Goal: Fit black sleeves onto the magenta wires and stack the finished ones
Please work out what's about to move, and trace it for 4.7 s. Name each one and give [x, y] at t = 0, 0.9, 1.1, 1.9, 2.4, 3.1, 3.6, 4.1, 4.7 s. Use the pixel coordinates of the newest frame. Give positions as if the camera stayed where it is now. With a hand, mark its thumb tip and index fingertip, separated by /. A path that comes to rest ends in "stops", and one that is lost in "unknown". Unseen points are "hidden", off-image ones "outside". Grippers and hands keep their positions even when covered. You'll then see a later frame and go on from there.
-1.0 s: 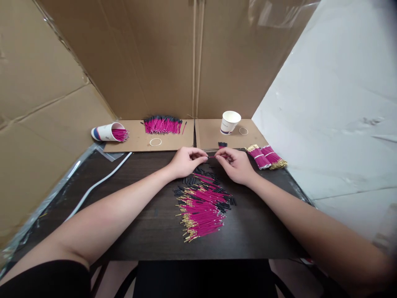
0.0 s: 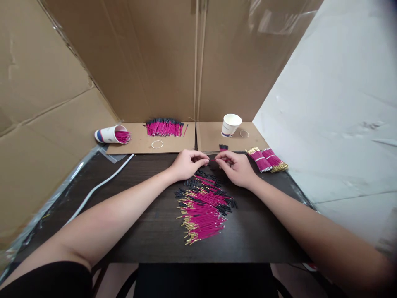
magenta wire with gold terminal: [212, 160] [212, 159] [216, 154] [229, 155] hidden hidden hidden hidden hidden
small black sleeve: hidden [207, 158] [208, 154] [229, 148] hidden hidden hidden hidden hidden
right hand: [217, 160]/[216, 163] [217, 160]/[216, 162] [222, 155]/[220, 155] [230, 154]/[234, 161] [230, 155]/[229, 158] [221, 167]/[223, 167] [211, 198]/[213, 199] stops

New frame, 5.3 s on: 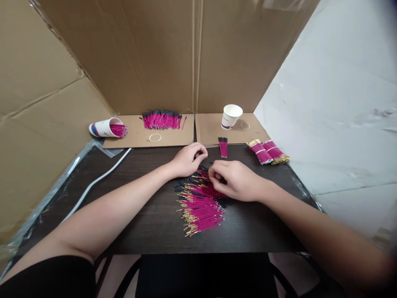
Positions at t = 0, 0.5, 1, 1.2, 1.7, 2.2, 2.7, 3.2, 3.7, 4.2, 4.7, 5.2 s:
magenta wire with gold terminal: [207, 174] [211, 155] [213, 149] [213, 150] [214, 150] [213, 150] [212, 152] [212, 152] [211, 153] [211, 153] [215, 147] [216, 147]
left hand: [205, 155]/[205, 157] [203, 150]/[206, 149] [204, 150]/[206, 150] [204, 151]/[206, 151] [204, 151]/[207, 152] [205, 152]/[207, 152] [205, 152]/[208, 152] [206, 152]/[209, 152] [206, 153]/[209, 153] [206, 152]/[208, 152] stops
right hand: [215, 180]/[215, 182] [219, 157]/[213, 158] [221, 148]/[221, 152] [221, 149]/[220, 152] [223, 149]/[221, 152] [222, 150]/[220, 153] [218, 152]/[217, 155] [218, 152]/[216, 155] [217, 153]/[216, 156] [217, 155]/[217, 157] [223, 149]/[223, 152] [223, 150]/[223, 153]

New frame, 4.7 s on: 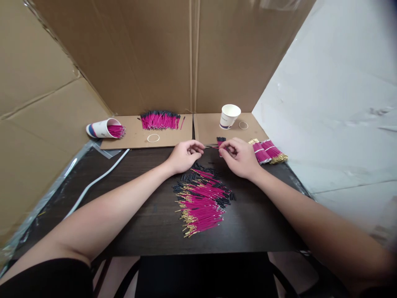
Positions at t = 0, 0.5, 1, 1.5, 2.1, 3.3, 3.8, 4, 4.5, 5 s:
magenta wire with gold terminal: [214, 147] [215, 147] [226, 142] [226, 148] hidden hidden hidden hidden hidden hidden
magenta wire with gold terminal: hidden hidden hidden hidden hidden hidden hidden hidden [205, 171] [210, 147]
small black sleeve: [207, 146] [208, 146] [224, 136] [226, 140] hidden hidden hidden hidden hidden hidden
left hand: [200, 155]/[204, 150] [204, 154]/[204, 152] [203, 155]/[204, 153] [203, 155]/[204, 154] [203, 156]/[204, 155] [206, 158]/[208, 158] [208, 163]/[211, 163] [208, 163]/[210, 164] [204, 158]/[204, 160] [202, 152]/[205, 149]
right hand: [222, 149]/[222, 152] [222, 150]/[221, 153] [228, 145]/[231, 150] [228, 147]/[231, 152] [229, 149]/[229, 151] [227, 149]/[227, 149] [212, 177]/[215, 179] [211, 180]/[214, 182] [214, 173]/[216, 175] [217, 152]/[216, 152]

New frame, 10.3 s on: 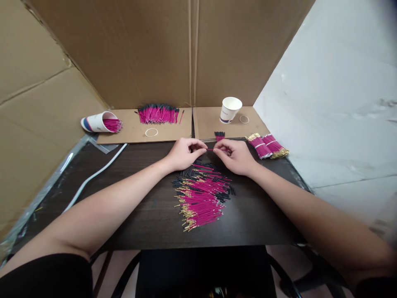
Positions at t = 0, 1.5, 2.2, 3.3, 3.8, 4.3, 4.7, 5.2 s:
left hand: [206, 151]/[207, 150] [207, 179]/[209, 179] [209, 164]/[207, 165] [206, 153]/[207, 150] stops

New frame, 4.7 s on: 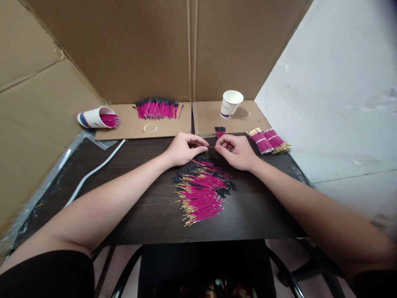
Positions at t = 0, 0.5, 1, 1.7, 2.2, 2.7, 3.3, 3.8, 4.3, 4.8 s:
magenta wire with gold terminal: [212, 147] [216, 142] [230, 131] [226, 139] hidden hidden hidden hidden hidden hidden
small black sleeve: hidden [210, 142] [228, 125] [225, 130] hidden hidden hidden hidden hidden hidden
right hand: [216, 148]/[218, 151] [221, 142]/[222, 146] [230, 133]/[233, 139] [229, 137]/[229, 140] [224, 143]/[225, 144] [214, 182]/[212, 183] [214, 181]/[217, 183] [214, 180]/[219, 183] [213, 180]/[219, 184] [213, 179]/[216, 181]

